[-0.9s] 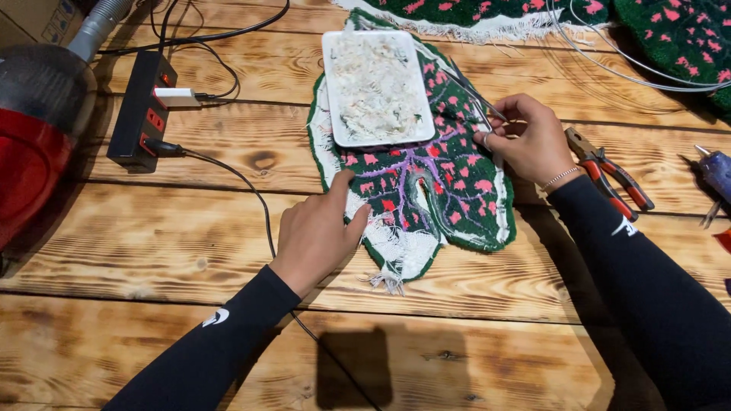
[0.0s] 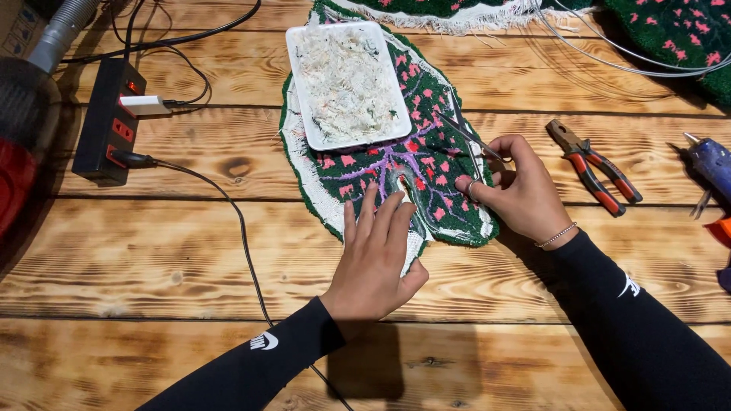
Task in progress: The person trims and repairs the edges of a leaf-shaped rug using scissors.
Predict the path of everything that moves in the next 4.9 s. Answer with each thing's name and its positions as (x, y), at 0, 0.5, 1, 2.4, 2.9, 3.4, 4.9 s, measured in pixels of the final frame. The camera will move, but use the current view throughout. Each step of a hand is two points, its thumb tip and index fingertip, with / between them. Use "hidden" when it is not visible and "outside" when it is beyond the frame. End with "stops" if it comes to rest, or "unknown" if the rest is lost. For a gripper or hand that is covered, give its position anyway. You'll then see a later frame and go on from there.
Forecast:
metal scissors: (476, 148) (495, 162) (486, 259) (482, 120) (389, 64) (394, 79) (493, 131)
green leaf-shaped rug with purple veins: (391, 148) (389, 148) (393, 141) (384, 143) (379, 161) (364, 162) (388, 159)
white tray of yarn scraps: (347, 85) (347, 85) (347, 85) (347, 85) (331, 105) (315, 99) (373, 107)
left hand: (417, 264)/(406, 206) (419, 259)/(407, 207) (436, 245)/(421, 195) (367, 241)/(369, 214) (409, 248)/(395, 226) (345, 148)/(337, 156) (437, 204)/(433, 195)
right hand: (460, 185)/(486, 155) (487, 207)/(512, 179) (486, 297)/(496, 296) (505, 148)/(510, 133) (400, 105)/(399, 97) (394, 117)/(405, 114) (487, 160)/(496, 162)

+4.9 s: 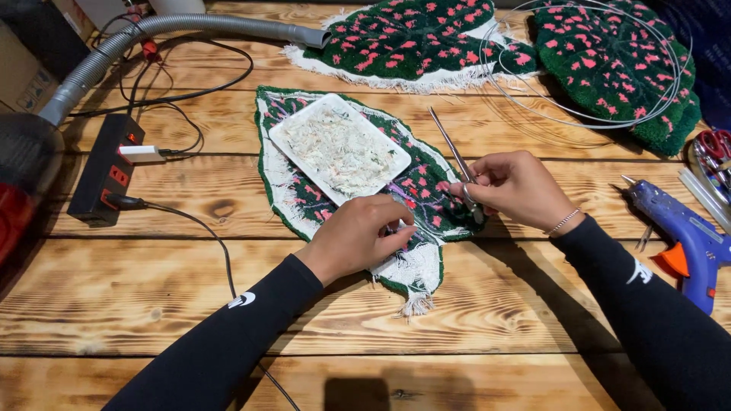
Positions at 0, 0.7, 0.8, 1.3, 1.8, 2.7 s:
metal scissors: (459, 164) (489, 280) (486, 286) (475, 291) (500, 258) (515, 271)
left hand: (411, 231)/(407, 223) (445, 277)/(437, 224) (441, 276)/(435, 221) (438, 268)/(431, 227) (406, 299)/(420, 239) (461, 217)/(470, 213)
right hand: (455, 190)/(464, 192) (503, 320)/(527, 308) (499, 327)/(530, 312) (489, 333)/(521, 323) (496, 285)/(499, 285) (536, 309)/(554, 297)

